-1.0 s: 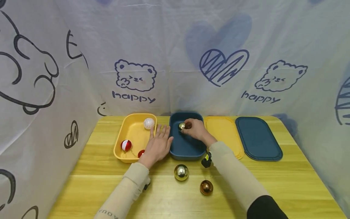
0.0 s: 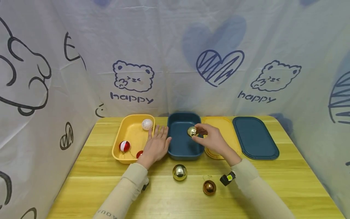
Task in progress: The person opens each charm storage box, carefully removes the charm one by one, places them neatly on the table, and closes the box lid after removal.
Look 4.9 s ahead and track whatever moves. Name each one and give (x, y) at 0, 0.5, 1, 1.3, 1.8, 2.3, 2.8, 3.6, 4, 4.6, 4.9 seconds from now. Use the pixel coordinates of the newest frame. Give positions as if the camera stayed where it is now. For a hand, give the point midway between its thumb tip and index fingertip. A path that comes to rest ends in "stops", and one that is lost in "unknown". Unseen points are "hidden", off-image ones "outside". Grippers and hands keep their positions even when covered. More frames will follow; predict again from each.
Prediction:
small gold ball ornament: (192, 131) (204, 142) (215, 155) (219, 165) (221, 173) stops
right hand: (191, 131) (203, 141) (213, 153) (217, 163) (219, 170) (218, 171) (218, 172) (219, 168) (216, 159) (202, 148) (193, 146)

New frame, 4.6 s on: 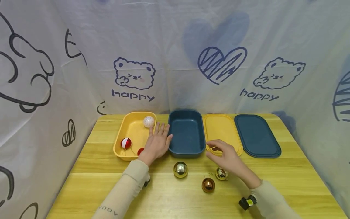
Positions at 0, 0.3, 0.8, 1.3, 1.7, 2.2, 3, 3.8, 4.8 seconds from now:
right hand: (202, 146) (193, 144) (181, 140) (172, 133) (161, 131) (150, 131) (135, 135) (129, 138) (127, 141)

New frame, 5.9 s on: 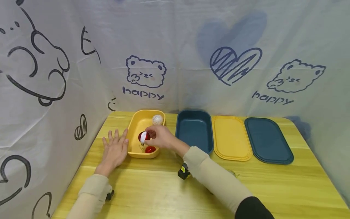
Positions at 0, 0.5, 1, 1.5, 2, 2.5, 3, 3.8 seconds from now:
red and white ball ornament: (144, 137) (153, 153) (165, 168) (176, 177) (182, 189) (183, 194) stops
right hand: (145, 136) (154, 151) (165, 166) (175, 175) (181, 185) (182, 191) stops

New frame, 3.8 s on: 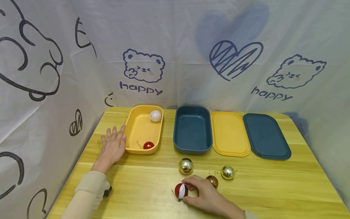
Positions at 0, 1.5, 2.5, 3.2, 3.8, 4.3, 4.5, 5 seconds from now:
right hand: (181, 187) (181, 160) (151, 136) (146, 137) (147, 139) (144, 141) (143, 141) (141, 140)

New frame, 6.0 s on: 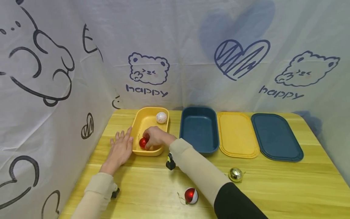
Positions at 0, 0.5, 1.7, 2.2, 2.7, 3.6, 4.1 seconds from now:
shiny red ball ornament: (144, 143) (143, 141) (164, 154) (177, 161) (190, 168) (208, 197) (211, 204)
right hand: (145, 141) (144, 139) (164, 152) (177, 159) (188, 165) (205, 193) (207, 199)

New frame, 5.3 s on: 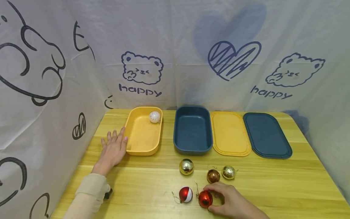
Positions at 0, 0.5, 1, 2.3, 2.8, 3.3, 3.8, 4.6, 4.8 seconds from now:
shiny red ball ornament: (205, 199) (200, 191) stops
right hand: (202, 195) (203, 194) (205, 182) (167, 119) (163, 115) (158, 113) (155, 112) stops

